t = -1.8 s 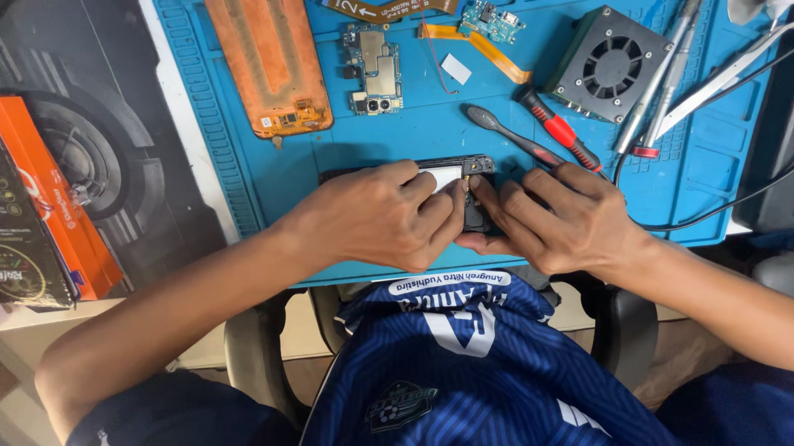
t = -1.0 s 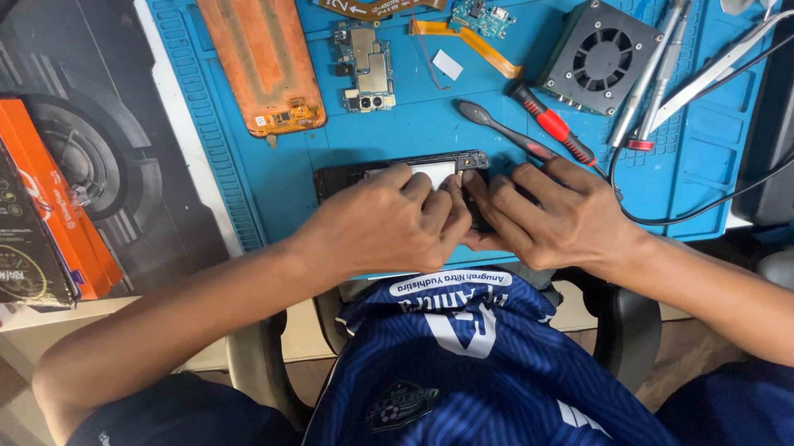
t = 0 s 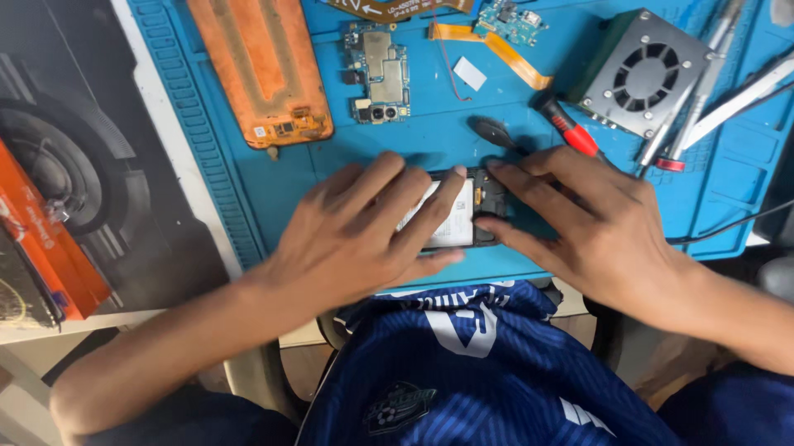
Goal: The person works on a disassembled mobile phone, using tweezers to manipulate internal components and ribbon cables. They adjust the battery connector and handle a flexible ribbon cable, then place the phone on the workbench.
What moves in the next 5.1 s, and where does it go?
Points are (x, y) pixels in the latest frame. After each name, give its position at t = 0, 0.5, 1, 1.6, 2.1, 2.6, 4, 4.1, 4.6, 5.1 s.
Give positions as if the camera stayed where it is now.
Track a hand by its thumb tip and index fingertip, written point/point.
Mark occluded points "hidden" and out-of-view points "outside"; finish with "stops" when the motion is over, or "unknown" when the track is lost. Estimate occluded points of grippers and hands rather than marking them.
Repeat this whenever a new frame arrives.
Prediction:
disassembled black phone with exposed battery: (428, 211) (439, 222) (526, 358) (541, 388) (542, 400) (538, 396) (546, 387) stops
left hand: (454, 261)/(451, 172) (453, 261)/(433, 177) (509, 356)/(510, 338) (493, 370)/(542, 408) (481, 361)/(509, 396) (473, 347)/(501, 385) (523, 356)/(483, 353) (525, 360)/(484, 357) (533, 368)/(488, 370) (532, 363)/(483, 368)
right hand: (490, 229)/(505, 167) (479, 238)/(510, 165) (548, 319)/(575, 259) (556, 340)/(588, 281) (556, 352)/(583, 292) (554, 349)/(587, 287) (562, 355)/(569, 305) (573, 355)/(563, 304) (563, 354)/(566, 304) (561, 345)/(570, 292)

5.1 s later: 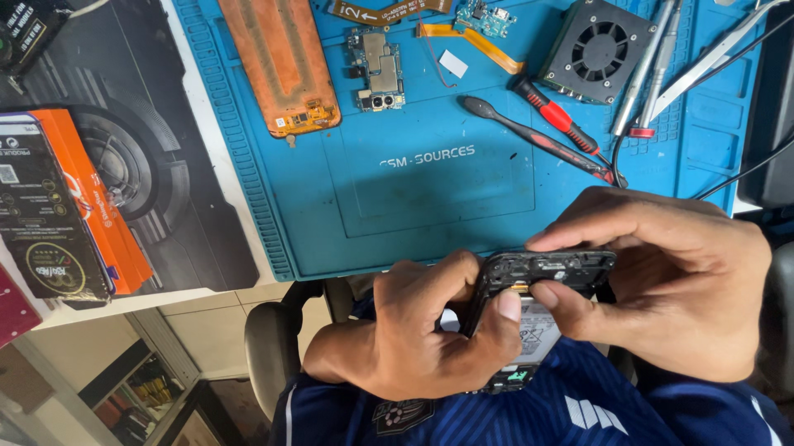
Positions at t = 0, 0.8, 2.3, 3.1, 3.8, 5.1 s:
left hand: (514, 297)/(474, 312) (513, 290)/(474, 308) (522, 287)/(485, 298) (517, 284)/(478, 289) (513, 285)/(471, 295) (515, 299)/(481, 309)
right hand: (541, 284)/(542, 234) (531, 274)/(540, 223) (558, 285)/(543, 228) (536, 285)/(529, 218) (529, 309)/(540, 236) (535, 293)/(541, 265)

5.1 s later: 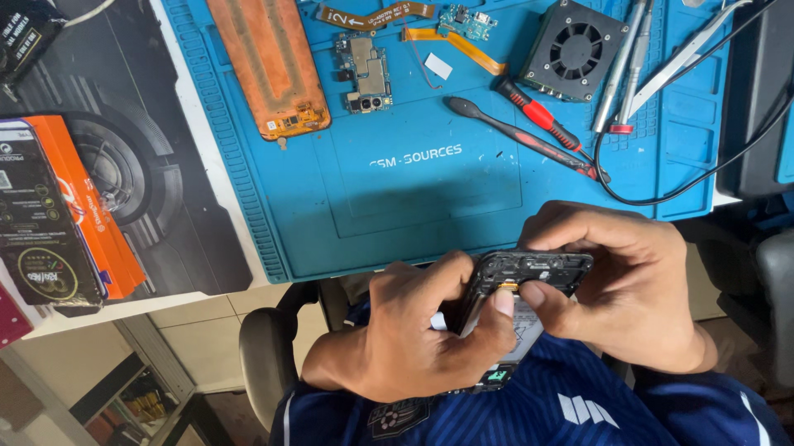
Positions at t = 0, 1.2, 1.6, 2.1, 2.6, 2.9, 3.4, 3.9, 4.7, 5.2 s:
left hand: (504, 293)/(471, 304) (504, 292)/(471, 305) (503, 290)/(471, 303) (505, 290)/(469, 304) (508, 286)/(463, 297) (506, 281)/(464, 298) (503, 276)/(464, 295) (501, 286)/(456, 305) (508, 291)/(468, 310) (485, 283)/(464, 301)
right hand: (525, 288)/(529, 260) (530, 292)/(526, 246) (531, 289)/(534, 244) (527, 284)/(533, 237) (525, 278)/(535, 236) (521, 275)/(523, 234) (519, 268)/(520, 229) (531, 283)/(510, 236) (522, 286)/(521, 253) (523, 279)/(523, 247)

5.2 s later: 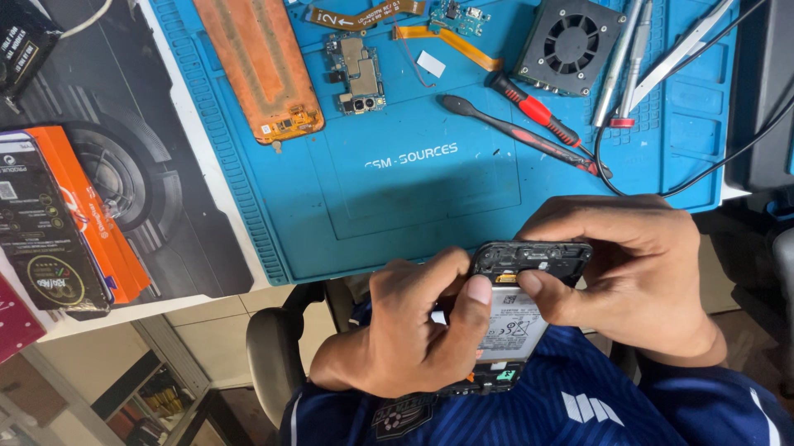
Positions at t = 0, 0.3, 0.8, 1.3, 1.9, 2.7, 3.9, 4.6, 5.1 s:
disassembled black phone with exposed battery: (509, 318) (511, 315) (513, 312) (509, 314) (495, 314) (453, 314) (448, 319) (424, 304) (427, 295)
left hand: (484, 280)/(463, 299) (496, 274)/(468, 296) (499, 273)/(458, 297) (498, 275)/(470, 299) (477, 254)/(464, 278) (430, 254)/(425, 277) (427, 252)/(429, 272) (399, 237)/(400, 263) (404, 228)/(409, 254)
right hand: (524, 276)/(523, 243) (521, 271)/(521, 241) (519, 270)/(520, 242) (531, 271)/(519, 219) (783, 53)/(786, 43) (685, 44)/(691, 17) (687, 18)/outside unknown

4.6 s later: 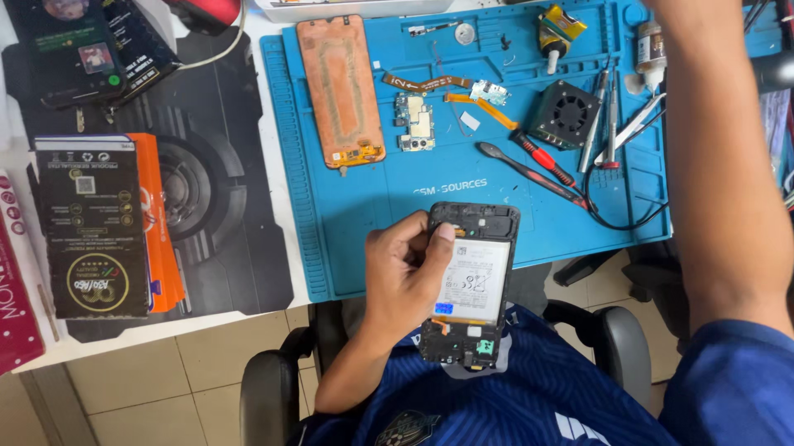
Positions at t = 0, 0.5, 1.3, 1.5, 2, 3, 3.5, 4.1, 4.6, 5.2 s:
disassembled black phone with exposed battery: (469, 285) (466, 284) (513, 307) (545, 328) (531, 284) (486, 255) (515, 269) (560, 291) stops
curved metal tweezers: (633, 126) (633, 126) (633, 126) (633, 126) (620, 151) (635, 174) (714, 177) (628, 255) (612, 259) (606, 258)
left hand: (452, 227)/(446, 255) (450, 225)/(448, 252) (504, 250)/(500, 267) (543, 272)/(534, 290) (521, 225)/(512, 251) (467, 195)/(459, 229) (496, 215)/(487, 242) (536, 255)/(504, 284) stops

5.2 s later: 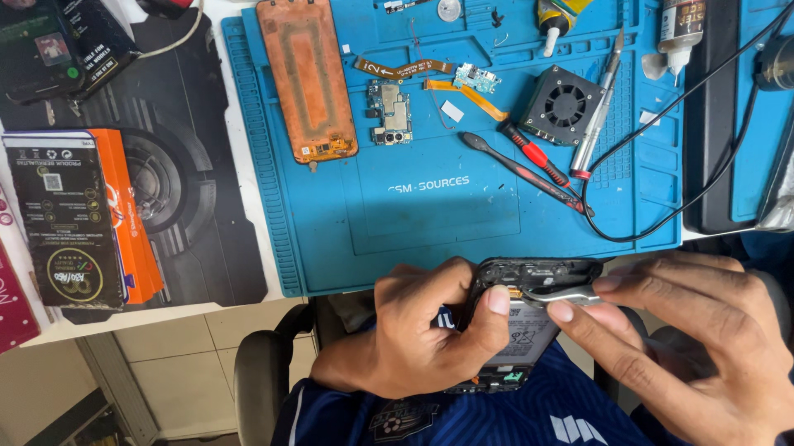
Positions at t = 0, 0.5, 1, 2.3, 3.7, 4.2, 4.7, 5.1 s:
disassembled black phone with exposed battery: (522, 327) (522, 326) (522, 324) (516, 326) (520, 323) (523, 314) stops
curved metal tweezers: (581, 294) (574, 293) (572, 292) (560, 300) (558, 291) (576, 290) (569, 286) (566, 287)
left hand: (504, 289)/(470, 312) (507, 289)/(470, 313) (507, 285)/(471, 310) (501, 300)/(484, 297) (510, 297)/(493, 293) (513, 288)/(494, 288) (510, 285)/(492, 284) (508, 286)/(495, 281)
right hand: (572, 326)/(551, 306) (569, 317)/(551, 308) (565, 317)/(553, 306) (567, 329)/(559, 305) (578, 311)/(564, 288) (574, 293)/(580, 279) stops

